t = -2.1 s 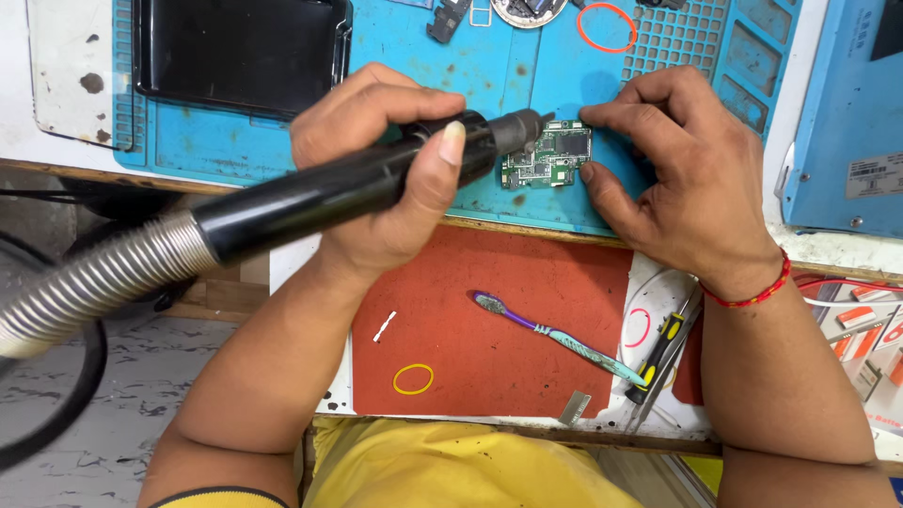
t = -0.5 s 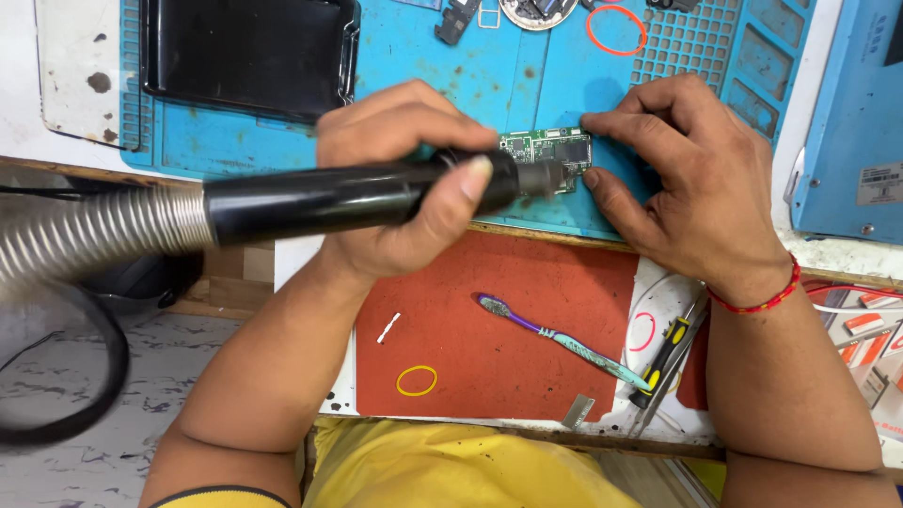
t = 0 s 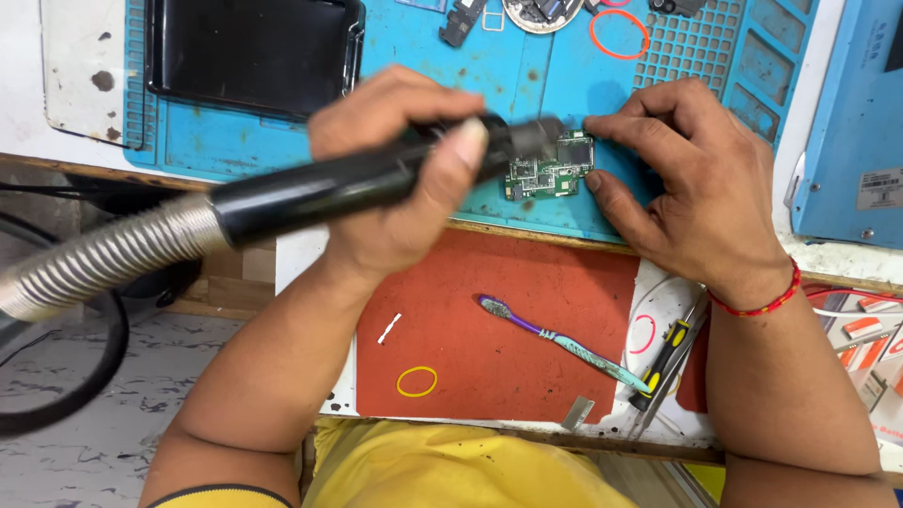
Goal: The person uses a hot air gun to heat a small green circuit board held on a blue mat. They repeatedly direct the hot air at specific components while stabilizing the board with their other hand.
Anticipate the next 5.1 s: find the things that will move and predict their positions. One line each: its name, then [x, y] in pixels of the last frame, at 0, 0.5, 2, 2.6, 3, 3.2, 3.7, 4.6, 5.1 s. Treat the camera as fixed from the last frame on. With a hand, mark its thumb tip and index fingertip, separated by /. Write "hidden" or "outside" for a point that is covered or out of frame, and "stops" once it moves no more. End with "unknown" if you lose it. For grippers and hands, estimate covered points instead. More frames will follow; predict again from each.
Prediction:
black hot air gun with hose: [374, 178] [369, 178] [370, 174] [367, 167] [371, 160] [392, 174] [391, 152] [385, 157] [369, 156]
left hand: [480, 149]/[476, 115] [477, 154]/[476, 122] [465, 142]/[470, 127] [464, 137]/[468, 130] [460, 125]/[465, 123] [482, 150]/[481, 139] [482, 127]/[479, 121] [476, 118]/[474, 100] [454, 111]/[454, 94]

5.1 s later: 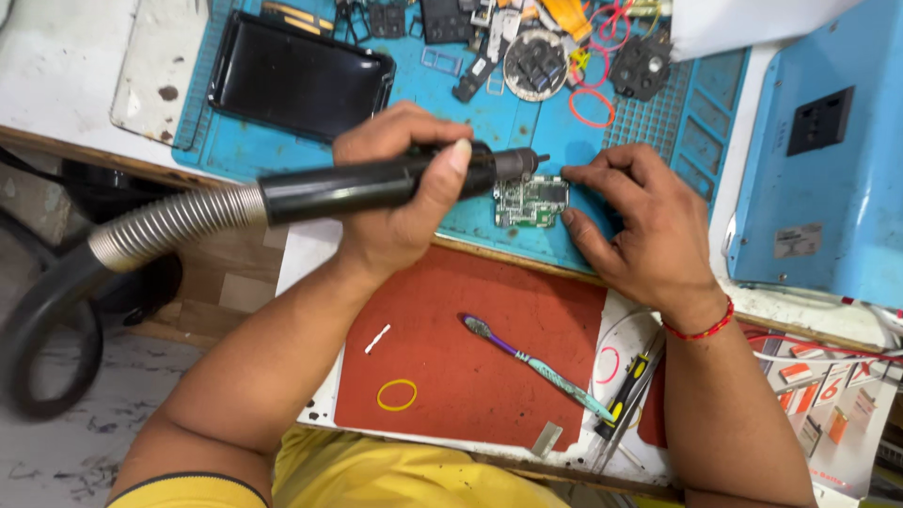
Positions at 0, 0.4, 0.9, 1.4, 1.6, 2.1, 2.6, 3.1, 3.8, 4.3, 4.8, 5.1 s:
black hot air gun with hose: [391, 182] [399, 205] [402, 200] [401, 201] [404, 201] [397, 210] [404, 217] [393, 195] [401, 198] [399, 208] [402, 209] [396, 206]
left hand: [462, 152]/[461, 140] [475, 181]/[471, 163] [479, 183]/[473, 160] [484, 184]/[477, 160] [483, 191]/[477, 163] [476, 195]/[472, 174] [486, 207]/[485, 183] [475, 180]/[470, 165] [483, 188]/[480, 166] [481, 199]/[481, 173] [481, 213]/[483, 190] [479, 187]/[477, 168]

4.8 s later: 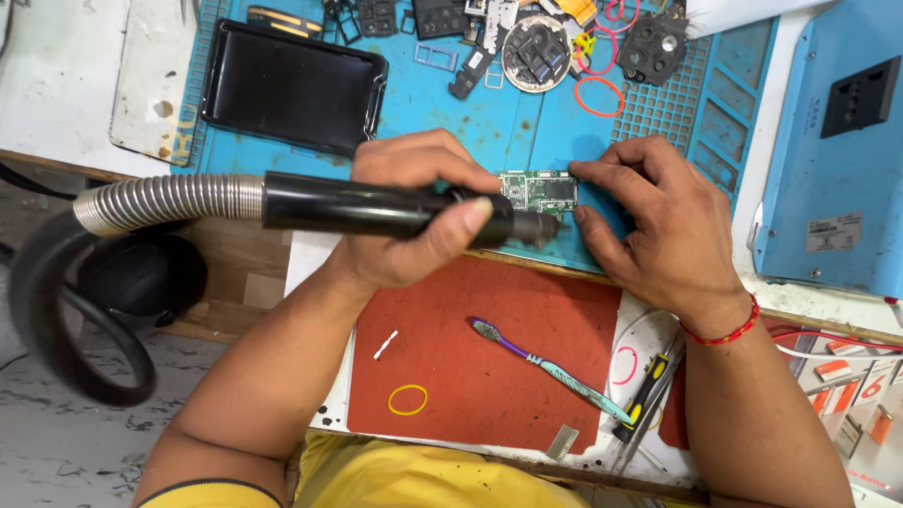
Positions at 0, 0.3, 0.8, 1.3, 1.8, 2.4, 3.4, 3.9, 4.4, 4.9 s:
black hot air gun with hose: [399, 210] [392, 208] [387, 197] [385, 205] [386, 199] [385, 206] [374, 177] [385, 194] [398, 200] [388, 201]
left hand: [482, 215]/[486, 189] [479, 187]/[479, 164] [471, 171]/[471, 152] [472, 188]/[476, 166] [472, 179]/[472, 160] [473, 177]/[471, 154] [454, 150]/[458, 136] [478, 183]/[477, 165] [483, 188]/[481, 164] [474, 179]/[474, 159]

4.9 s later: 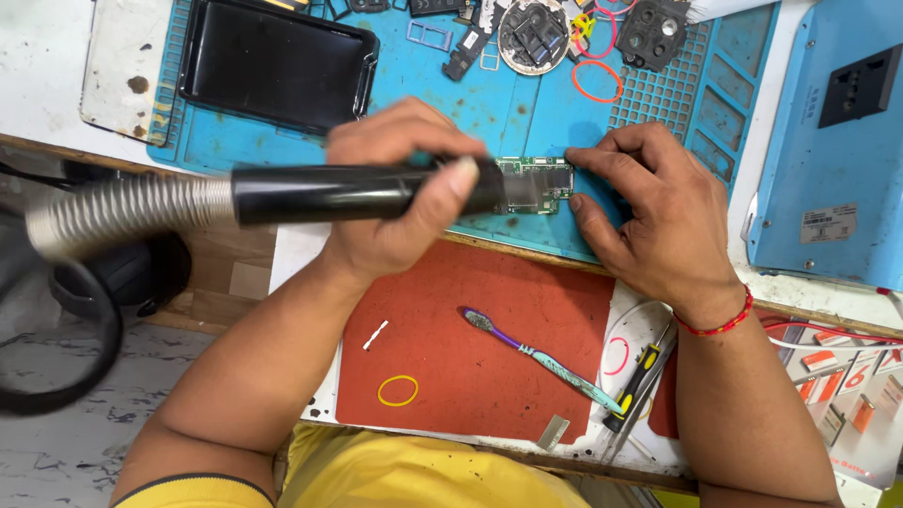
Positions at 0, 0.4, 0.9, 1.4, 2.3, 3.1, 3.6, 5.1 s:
black hot air gun with hose: [377, 192] [381, 198] [371, 193] [380, 193] [380, 186] [387, 195] [385, 189] [422, 199]
left hand: [466, 168]/[466, 148] [468, 177]/[468, 154] [461, 169]/[458, 144] [472, 177]/[469, 152] [472, 172]/[474, 150] [479, 180]/[476, 156] [479, 174]/[476, 145] [490, 179]/[484, 154]
right hand: [577, 201]/[576, 156] [578, 204]/[576, 155] [579, 199]/[586, 158] [583, 201]/[582, 159] [583, 194]/[589, 150] [579, 198]/[584, 154] [580, 199]/[583, 155] [587, 197]/[596, 160]

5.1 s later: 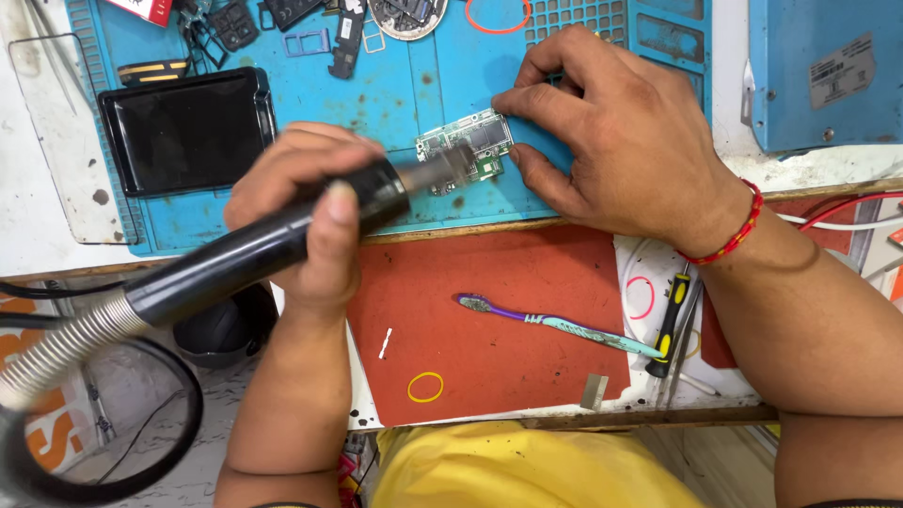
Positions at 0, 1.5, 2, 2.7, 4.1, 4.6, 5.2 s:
black hot air gun with hose: [286, 236] [244, 243] [248, 245] [255, 241] [265, 247] [265, 242] [257, 248]
left hand: [347, 192]/[358, 156] [293, 191]/[312, 166] [300, 195]/[312, 166] [320, 197]/[325, 169] [331, 207]/[324, 171] [327, 199]/[330, 171] [317, 204]/[324, 175]
right hand: [518, 151]/[505, 108] [502, 170]/[487, 123] [506, 173]/[489, 124] stops

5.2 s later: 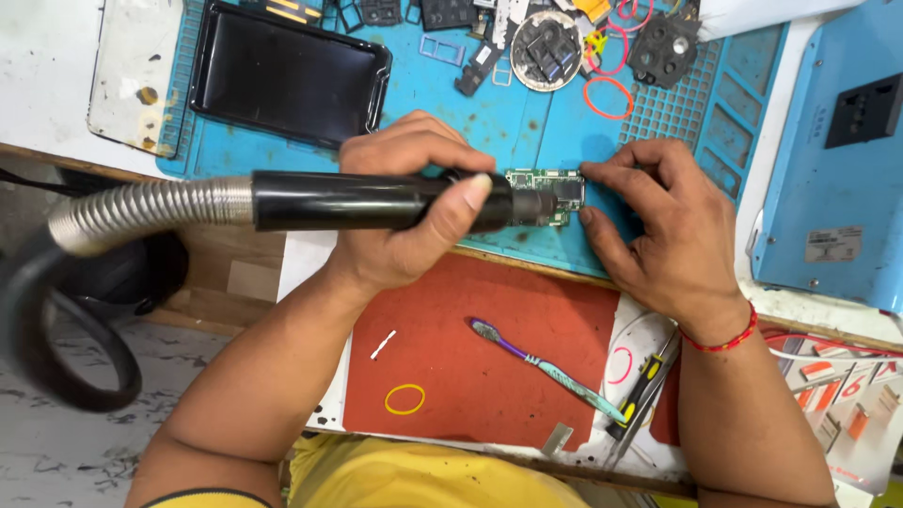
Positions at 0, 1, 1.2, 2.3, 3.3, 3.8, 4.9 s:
black hot air gun with hose: [392, 202] [397, 219] [377, 205] [390, 212] [429, 200] [438, 184] [386, 198]
left hand: [481, 184]/[480, 161] [490, 202]/[488, 179] [476, 183]/[475, 160] [480, 186]/[479, 160] [483, 203]/[477, 180] [491, 177]/[486, 167] [475, 178]/[473, 159]
right hand: [586, 213]/[590, 170] [586, 211]/[590, 167] [586, 211]/[589, 167] [564, 233]/[576, 167] [578, 210]/[580, 156] [594, 204]/[605, 160] [595, 218]/[589, 165]

